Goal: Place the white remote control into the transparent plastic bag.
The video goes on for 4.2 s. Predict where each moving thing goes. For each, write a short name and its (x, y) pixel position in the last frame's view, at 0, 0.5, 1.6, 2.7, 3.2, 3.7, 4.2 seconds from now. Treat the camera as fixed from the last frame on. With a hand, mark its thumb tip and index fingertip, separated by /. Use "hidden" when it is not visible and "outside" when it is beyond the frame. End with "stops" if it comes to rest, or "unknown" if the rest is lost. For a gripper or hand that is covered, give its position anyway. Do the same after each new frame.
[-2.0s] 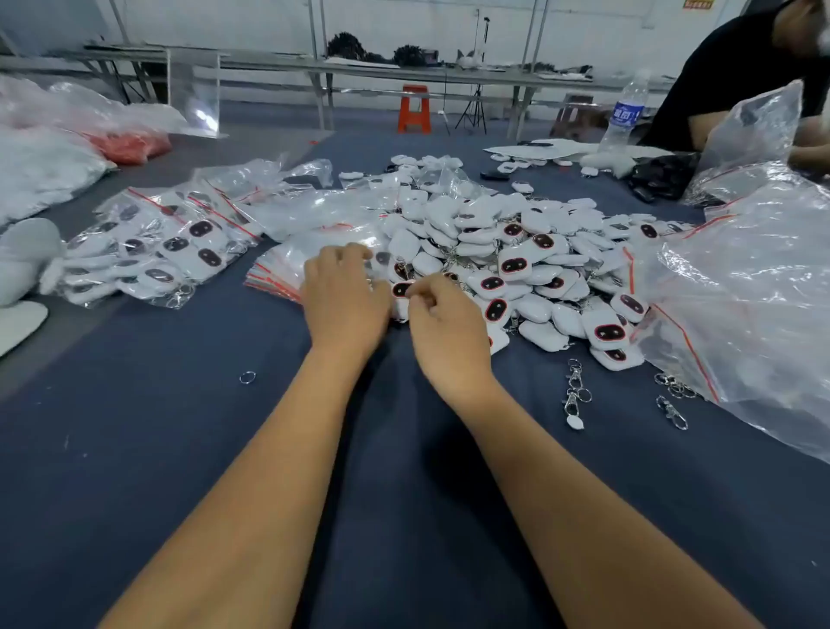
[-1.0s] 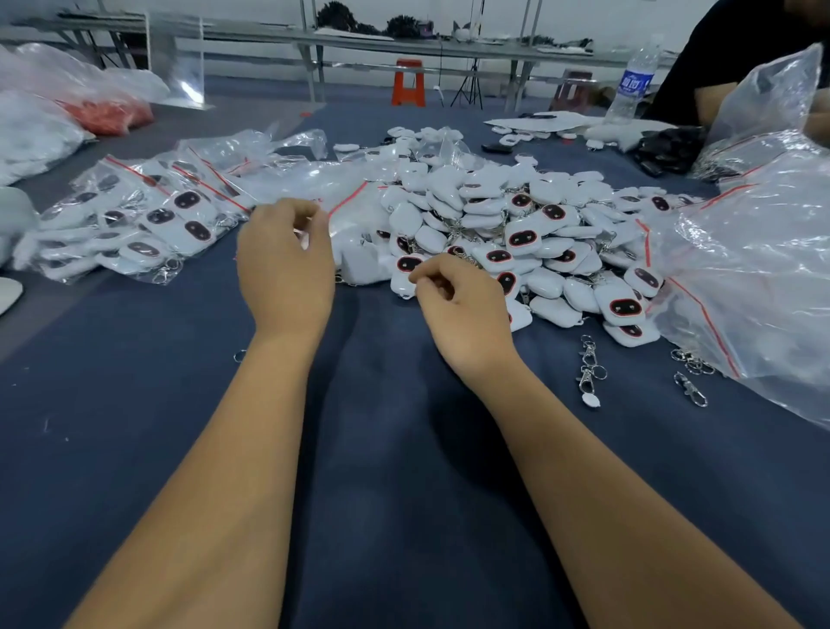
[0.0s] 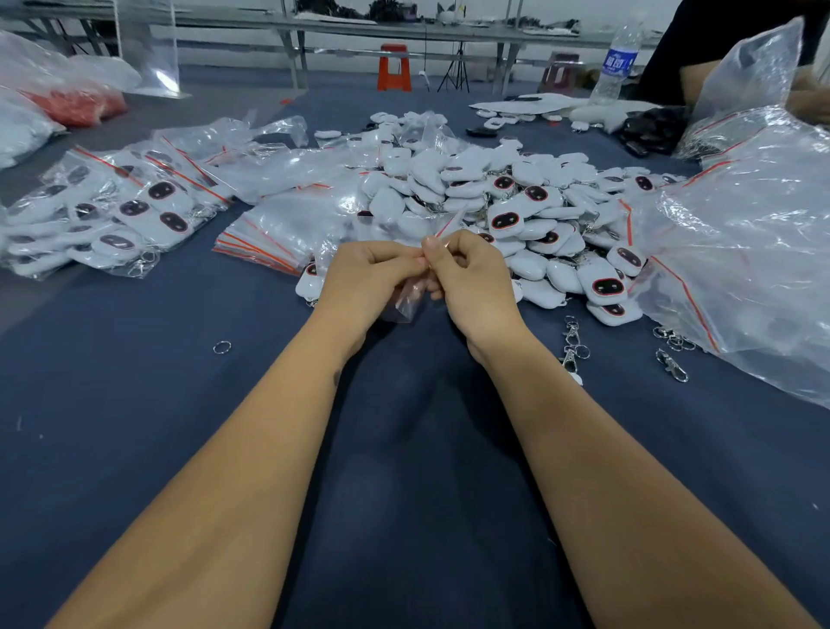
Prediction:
transparent zip bag with red seal: (396, 259) (343, 222) (261, 173) (317, 204) (346, 205) (347, 204) (351, 210)
white remote control with keychain: hidden hidden (391, 259) (409, 256) (422, 255) stops
left hand: (423, 263)/(437, 261) (349, 236)/(362, 234) (269, 232)/(271, 190) (314, 245)/(313, 211) (391, 258)/(407, 243) (384, 269)/(405, 227) (400, 254)/(421, 243)
right hand: (428, 238)/(426, 263) (431, 266)/(437, 273) (316, 315)/(307, 275) (402, 258)/(410, 231) (417, 245)/(414, 230) (414, 259)/(422, 232) (415, 263)/(424, 237)

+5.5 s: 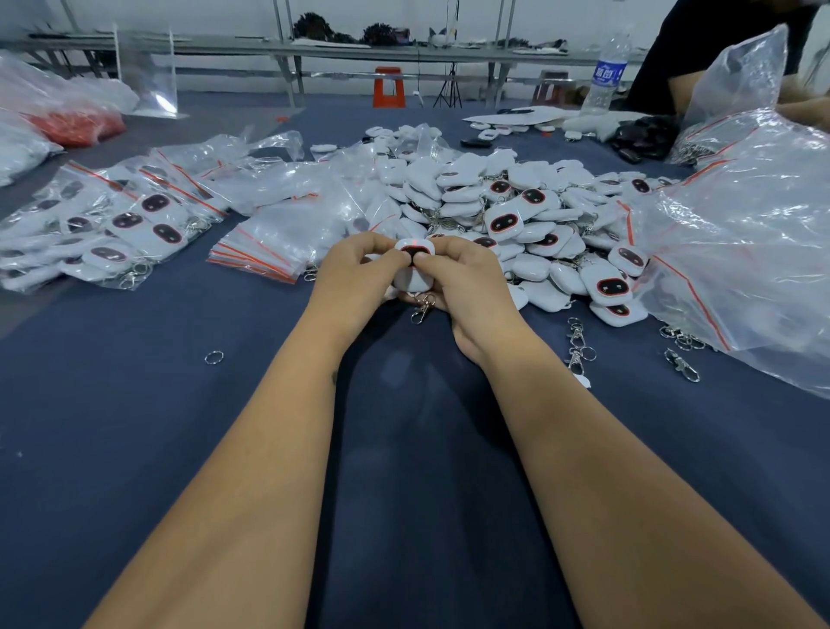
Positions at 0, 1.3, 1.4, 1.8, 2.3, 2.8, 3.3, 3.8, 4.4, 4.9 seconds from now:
transparent zip bag with red seal: (348, 214) (328, 230) (316, 236) (325, 244) (333, 241) (313, 222) (286, 262) (294, 266) (295, 267) (309, 276)
white remote control with keychain: (414, 263) (420, 231) (415, 235) (413, 247) (414, 263) (340, 274) (263, 284) (264, 281) (276, 282) (289, 281)
white remote control with keychain: hidden hidden hidden hidden hidden (392, 283) (392, 283) (401, 291) (412, 250) (419, 253)
left hand: (404, 254)/(411, 255) (423, 272)/(419, 250) (420, 264)/(403, 215) (423, 259)/(417, 209) (419, 259)/(434, 212) (259, 216)/(265, 184) (347, 254)/(346, 231) (357, 272)/(387, 247) (372, 270)/(402, 248) (409, 256)/(418, 268)
right hand: (415, 262)/(404, 255) (421, 233)/(431, 232) (418, 235)/(430, 232) (416, 249)/(403, 232) (452, 256)/(425, 248) (397, 255)/(402, 174) (383, 293)/(397, 267) (399, 301)/(396, 272) (410, 262)/(421, 237) (417, 267)/(422, 238)

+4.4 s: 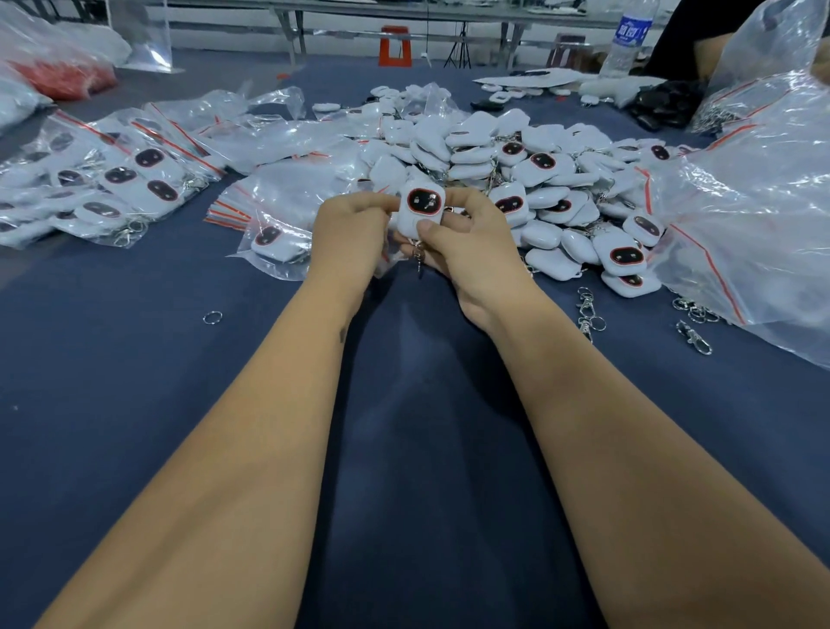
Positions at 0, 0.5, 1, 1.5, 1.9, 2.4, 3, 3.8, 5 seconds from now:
transparent zip bag with red seal: (296, 227) (310, 237) (311, 237) (311, 239) (310, 239) (308, 239) (310, 235) (307, 235) (287, 243)
white remote control with keychain: (276, 243) (289, 242) (289, 242) (290, 243) (290, 244) (290, 244) (290, 246) (296, 245) (264, 257)
white remote control with keychain: (419, 210) (426, 213) (423, 221) (421, 220) (421, 221) (426, 212) (438, 180) (418, 210) hidden
left hand: (375, 232)/(407, 210) (415, 219)/(424, 231) (415, 223)/(426, 227) (413, 218)/(423, 226) (414, 218)/(422, 219) (401, 207)/(413, 219) (427, 242)/(426, 228) (431, 226)/(421, 162) (366, 218)/(391, 204)
right hand: (416, 225)/(428, 198) (422, 230)/(429, 199) (428, 218)/(419, 204) (426, 219)/(412, 205) (428, 220)/(411, 205) (431, 205)/(425, 206) (440, 186)/(454, 179) (413, 205)/(422, 199) (464, 192)/(458, 194)

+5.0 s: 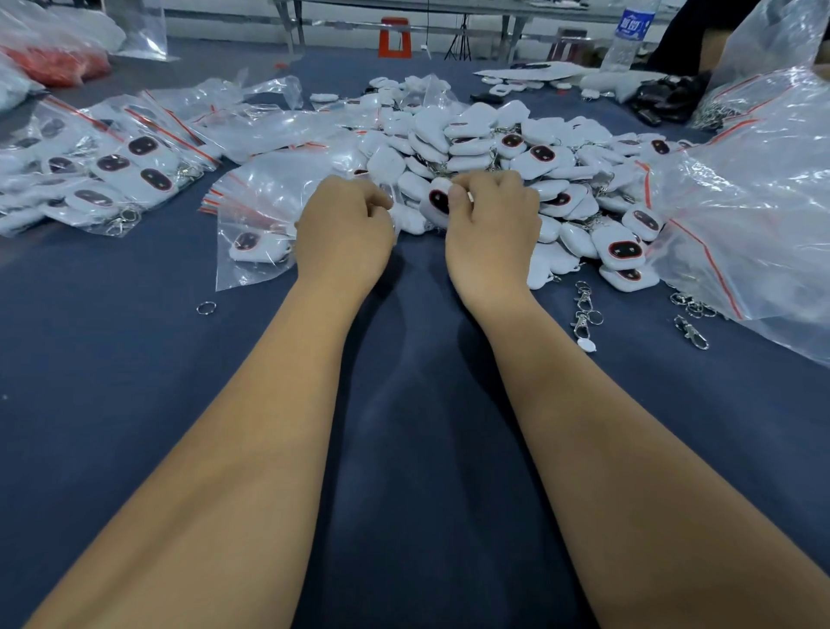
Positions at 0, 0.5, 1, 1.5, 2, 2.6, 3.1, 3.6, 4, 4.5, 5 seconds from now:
transparent zip bag with red seal: (283, 233) (295, 230) (295, 234) (303, 232) (303, 232) (303, 232) (303, 233) (313, 229) (338, 231) (309, 235) (331, 212)
white remote control with keychain: (259, 248) (275, 241) (272, 243) (277, 241) (278, 241) (280, 241) (279, 240) (286, 240) (284, 243) (289, 244) (271, 246)
white remote control with keychain: (440, 204) (414, 200) (407, 186) (426, 197) (420, 209) (421, 209) (420, 210) (456, 177) (421, 203) hidden hidden
left hand: (363, 209)/(388, 195) (388, 215)/(396, 235) (385, 200)/(404, 216) (404, 201)/(404, 221) (411, 196)/(405, 218) (413, 202)/(413, 219) (410, 205)/(419, 218) (420, 228)/(425, 173) (407, 191)/(398, 155) (411, 198)/(418, 188) (329, 176)/(344, 144)
right hand: (462, 184)/(456, 186) (438, 180)/(422, 187) (402, 185)/(395, 184) (425, 216)/(419, 198) (424, 209)/(413, 199) (426, 208)/(415, 198) (426, 206)/(413, 198) (468, 180)/(478, 172) (423, 197)/(426, 191) (403, 225)/(380, 247) (437, 250)/(418, 212)

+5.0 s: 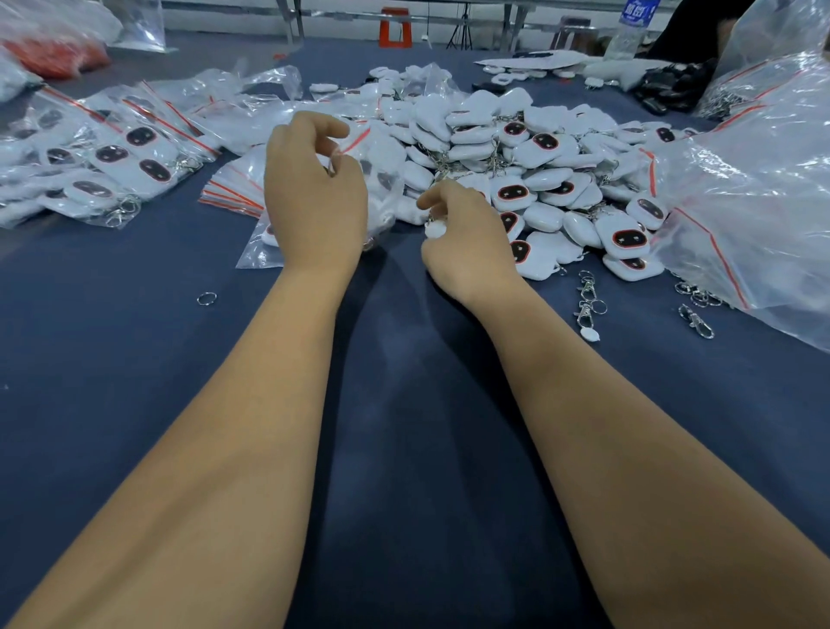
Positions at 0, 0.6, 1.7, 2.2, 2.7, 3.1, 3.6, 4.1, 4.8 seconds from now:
transparent zip bag with red seal: (331, 201) (298, 223) (301, 228) (302, 228) (302, 227) (303, 227) (301, 228) (304, 223) (345, 214)
white remote control with keychain: (436, 228) (449, 207) (429, 202) (428, 207) (422, 206) (424, 201) (445, 174) (423, 174) (361, 216)
left hand: (329, 164)/(344, 131) (374, 214)/(392, 201) (410, 201)/(403, 229) (417, 192)/(418, 219) (411, 189)/(410, 214) (420, 183)/(412, 201) (391, 209)/(412, 183) (393, 182)/(402, 138) (359, 139)/(367, 115)
right hand: (438, 239)/(420, 201) (432, 221)/(442, 184) (422, 215)/(421, 199) (440, 195)/(418, 203) (434, 196)/(414, 193) (437, 197)/(414, 187) (454, 171)/(460, 172) (424, 189)/(447, 179) (411, 242)/(378, 206)

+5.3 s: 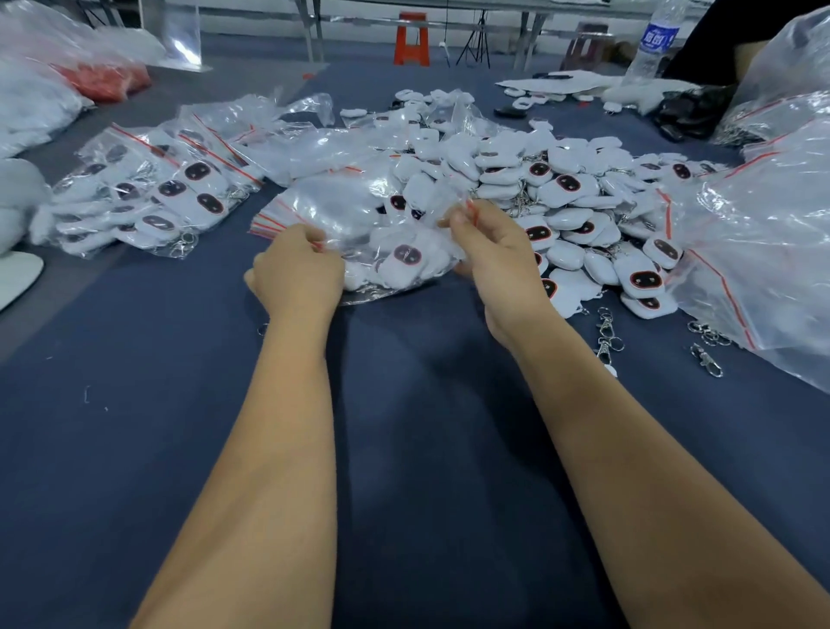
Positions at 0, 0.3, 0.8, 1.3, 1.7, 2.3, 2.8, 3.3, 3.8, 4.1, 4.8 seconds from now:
transparent zip bag with red seal: (383, 253) (320, 191) (325, 266) (328, 265) (336, 266) (359, 268) stops
white remote control with keychain: (299, 272) (290, 276) (275, 283) (282, 284) (293, 284) (320, 287) (322, 286) (322, 285) (321, 286) (319, 284) (314, 283)
white remote control with keychain: hidden hidden (484, 253) (470, 254) (463, 244) (467, 241) (461, 242) (466, 246) (465, 246) (474, 237) (462, 227)
left hand: (319, 252)/(322, 232) (216, 169)/(229, 139) (434, 266)/(433, 247) (405, 256)/(431, 247) (425, 264)/(443, 235) (456, 238)/(480, 237) (451, 240)/(471, 236) (459, 241)/(476, 233) (455, 236)/(467, 231) (442, 234)/(463, 223) (436, 234)/(431, 203)
right hand: (448, 215)/(432, 225) (373, 155)/(352, 169) (507, 266)/(506, 235) (465, 258)/(487, 225) (468, 240)/(469, 214) (459, 257)/(461, 239) (462, 250)/(454, 241) (468, 244)/(459, 243) (467, 250)/(455, 240) (476, 232)/(472, 235) (465, 236)/(478, 229)

